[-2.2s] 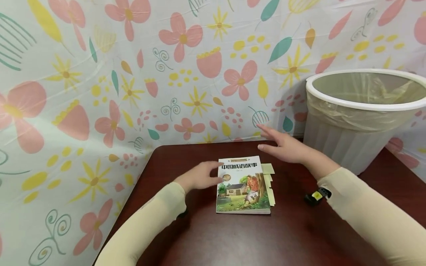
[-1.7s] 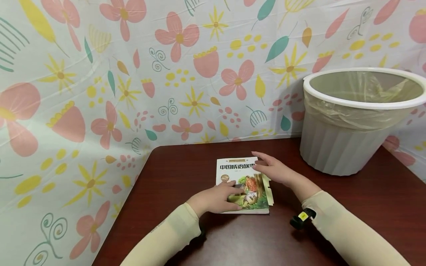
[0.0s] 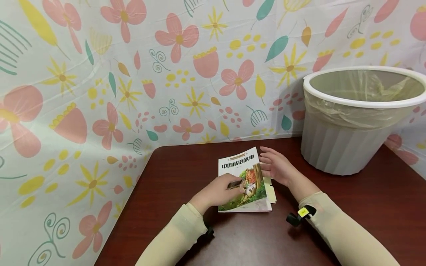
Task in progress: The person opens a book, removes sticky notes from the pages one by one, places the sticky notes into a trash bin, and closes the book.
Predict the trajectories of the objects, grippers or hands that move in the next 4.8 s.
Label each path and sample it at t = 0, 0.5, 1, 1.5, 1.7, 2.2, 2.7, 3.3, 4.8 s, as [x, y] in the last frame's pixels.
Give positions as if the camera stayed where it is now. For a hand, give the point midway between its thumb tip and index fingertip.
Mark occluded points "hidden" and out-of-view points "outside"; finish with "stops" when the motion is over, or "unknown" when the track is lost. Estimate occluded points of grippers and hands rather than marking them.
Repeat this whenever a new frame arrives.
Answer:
illustrated paperback book: [244, 183] [242, 182] [233, 182] [229, 180] [227, 180] [223, 182] stops
left hand: [251, 184] [239, 171] [222, 158] [210, 152] [204, 151] [184, 150] [195, 158] [205, 172] [213, 180]
right hand: [268, 150] [248, 153] [223, 176] [216, 192] [215, 199] [219, 212] [219, 214] [219, 215] [233, 201]

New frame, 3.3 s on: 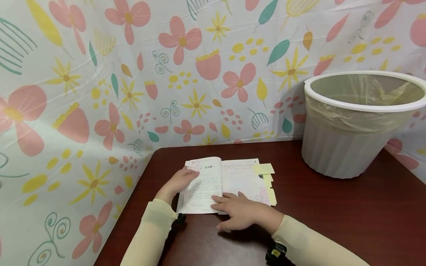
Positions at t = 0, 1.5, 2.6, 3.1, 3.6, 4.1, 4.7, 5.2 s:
left hand: [206, 174] [213, 181] [245, 162] [257, 172] [256, 176] unknown
right hand: [220, 217] [234, 202] [270, 165] [273, 165] [273, 164] [272, 164] [267, 164] [271, 165]

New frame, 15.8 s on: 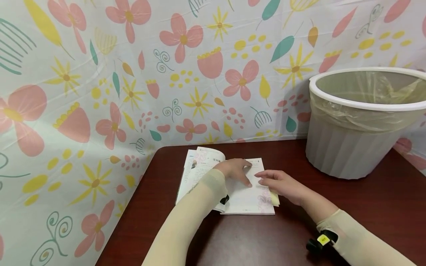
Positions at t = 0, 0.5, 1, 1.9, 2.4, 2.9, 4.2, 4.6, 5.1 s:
left hand: [259, 175] [259, 175] [258, 173] [243, 163] [235, 177] [234, 177] [232, 178] [225, 182] [220, 191]
right hand: [264, 178] [268, 171] [270, 168] [267, 168] [261, 171] [269, 172] [269, 174] [266, 177] [264, 180]

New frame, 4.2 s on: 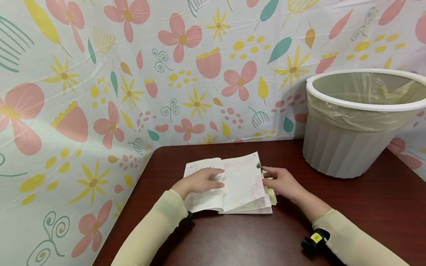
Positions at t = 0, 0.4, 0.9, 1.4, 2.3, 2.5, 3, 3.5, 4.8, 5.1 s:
left hand: [231, 177] [224, 182] [218, 190] [216, 193] [203, 196] [202, 195] [200, 194] [196, 191] [213, 182] [225, 173]
right hand: [267, 174] [264, 176] [262, 179] [266, 171] [240, 163] [232, 168] [220, 193] [220, 207] [226, 204] [227, 203]

